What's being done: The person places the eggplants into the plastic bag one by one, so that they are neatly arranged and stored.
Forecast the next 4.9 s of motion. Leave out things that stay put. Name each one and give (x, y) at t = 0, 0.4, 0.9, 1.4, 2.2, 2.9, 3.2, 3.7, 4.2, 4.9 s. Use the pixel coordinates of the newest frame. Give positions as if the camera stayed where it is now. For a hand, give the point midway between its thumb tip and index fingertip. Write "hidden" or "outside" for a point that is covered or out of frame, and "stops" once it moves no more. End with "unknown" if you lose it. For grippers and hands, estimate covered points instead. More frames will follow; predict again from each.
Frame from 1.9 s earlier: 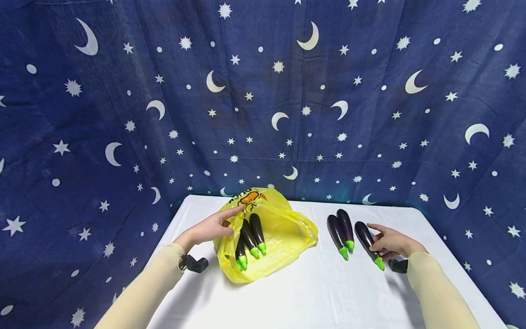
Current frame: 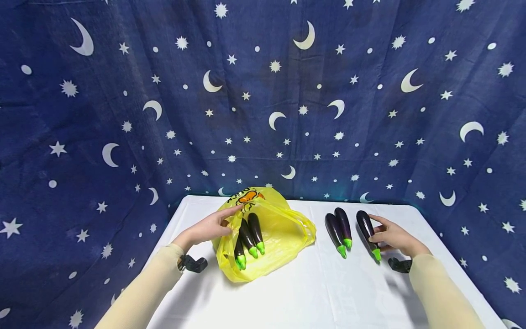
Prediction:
dark purple eggplant: (367, 233) (357, 225) (333, 226) (311, 232) (282, 242) (271, 233) (267, 230) stops
right hand: (373, 230) (361, 220) (340, 221) (317, 230) (287, 241) (273, 230) (270, 227) stops

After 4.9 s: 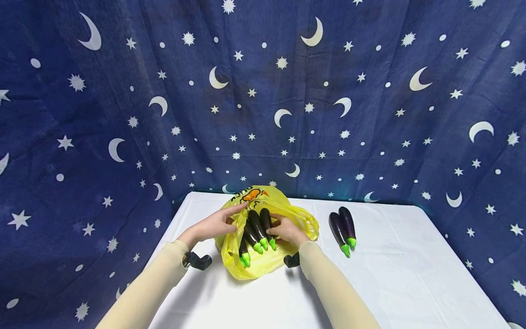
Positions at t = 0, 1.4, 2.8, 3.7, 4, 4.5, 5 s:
right hand: (270, 225) (301, 236) (357, 216) (360, 219) (360, 220) (358, 222) (355, 223)

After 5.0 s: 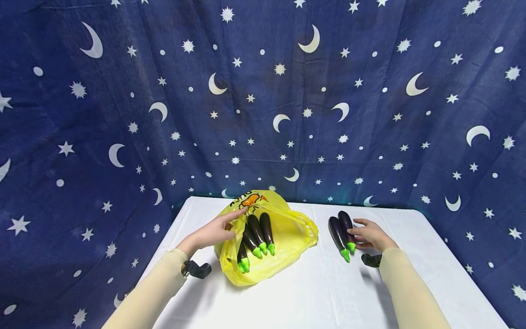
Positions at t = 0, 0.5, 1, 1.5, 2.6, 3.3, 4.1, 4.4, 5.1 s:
right hand: (355, 228) (355, 228) (355, 228) (355, 229) (363, 223) (365, 220) (363, 222) (360, 225) (359, 226)

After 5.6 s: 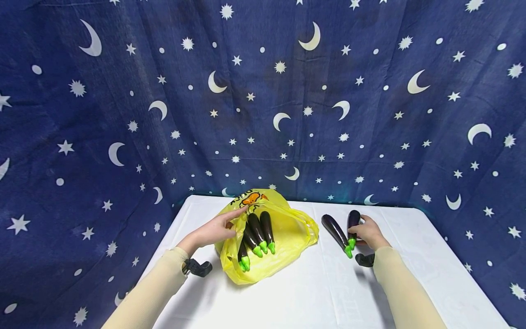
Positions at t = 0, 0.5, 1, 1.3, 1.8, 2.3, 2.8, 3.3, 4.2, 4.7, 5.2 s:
dark purple eggplant: (353, 228) (357, 222) (348, 214) (337, 213) (321, 214) (301, 230) (286, 241) (276, 235) (277, 226) stops
right hand: (360, 224) (367, 218) (358, 211) (344, 210) (327, 212) (306, 228) (290, 239) (278, 232) (280, 222) stops

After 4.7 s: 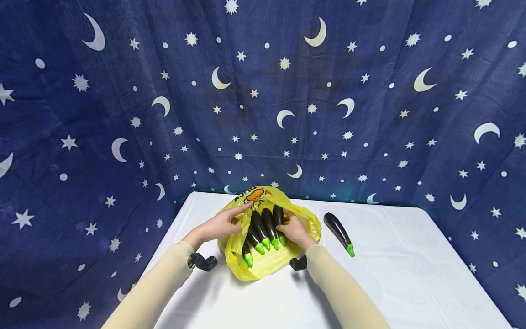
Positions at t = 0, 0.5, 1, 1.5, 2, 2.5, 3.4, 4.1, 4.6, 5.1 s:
right hand: (282, 219) (281, 219) (282, 221) (284, 227) (290, 232) (307, 227) (341, 215) (347, 220) (344, 225) (344, 227)

